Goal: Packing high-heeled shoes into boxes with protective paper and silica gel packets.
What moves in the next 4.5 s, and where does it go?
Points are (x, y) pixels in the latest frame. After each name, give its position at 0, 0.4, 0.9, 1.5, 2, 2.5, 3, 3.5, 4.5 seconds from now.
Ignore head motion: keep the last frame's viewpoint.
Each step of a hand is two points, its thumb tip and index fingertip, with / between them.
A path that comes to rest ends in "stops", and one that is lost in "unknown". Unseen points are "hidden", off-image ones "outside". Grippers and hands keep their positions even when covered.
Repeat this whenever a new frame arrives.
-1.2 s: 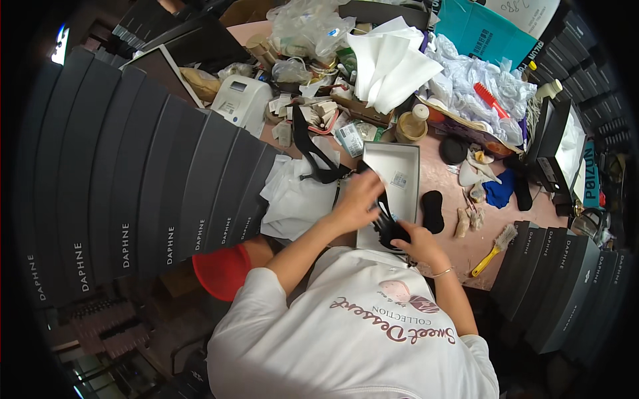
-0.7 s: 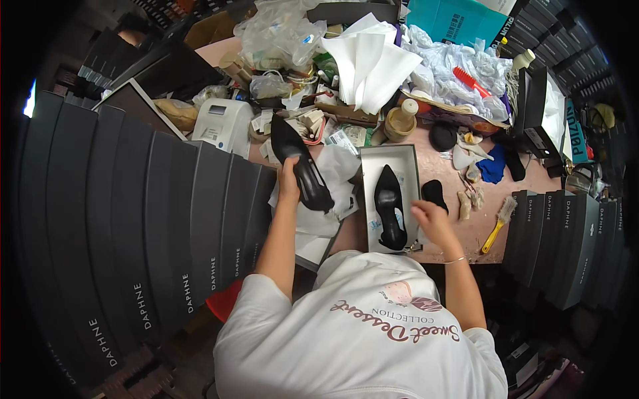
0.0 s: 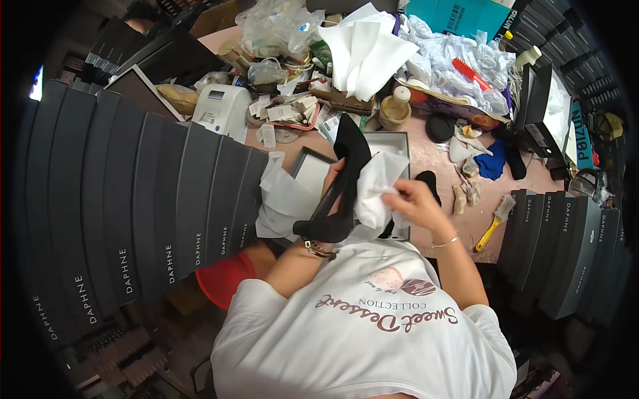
black high-heeled shoe: (341, 185) (341, 175) (351, 188) (445, 223) (460, 191) (390, 179) (392, 174) (385, 172) (389, 177)
white protective paper sheet: (377, 185) (385, 157) (395, 162) (414, 170) (414, 170) (414, 170) (414, 170) hidden hidden
white protective paper sheet: (282, 199) (282, 199) (282, 199) (284, 187) (324, 133) (347, 162) (352, 167) (350, 173) (370, 176)
small crumpled paper wad: hidden hidden hidden hidden (466, 268) (406, 238) (415, 236) (432, 219) (488, 157)
left hand: (342, 162)/(368, 164) (342, 173)/(374, 187) (341, 195)/(355, 226) (309, 222)/(307, 188) (336, 161)/(334, 146) (351, 211)/(372, 198) (380, 207)/(383, 201) (363, 220)/(374, 213) (367, 204)/(372, 193)
right hand: (386, 199)/(393, 199) (386, 176)/(386, 176) (392, 174)/(397, 163) (461, 250)/(485, 224) (461, 237)/(485, 214) (392, 208)/(407, 193) (400, 204)/(413, 189) (392, 206)/(404, 195) (495, 158)/(507, 143)

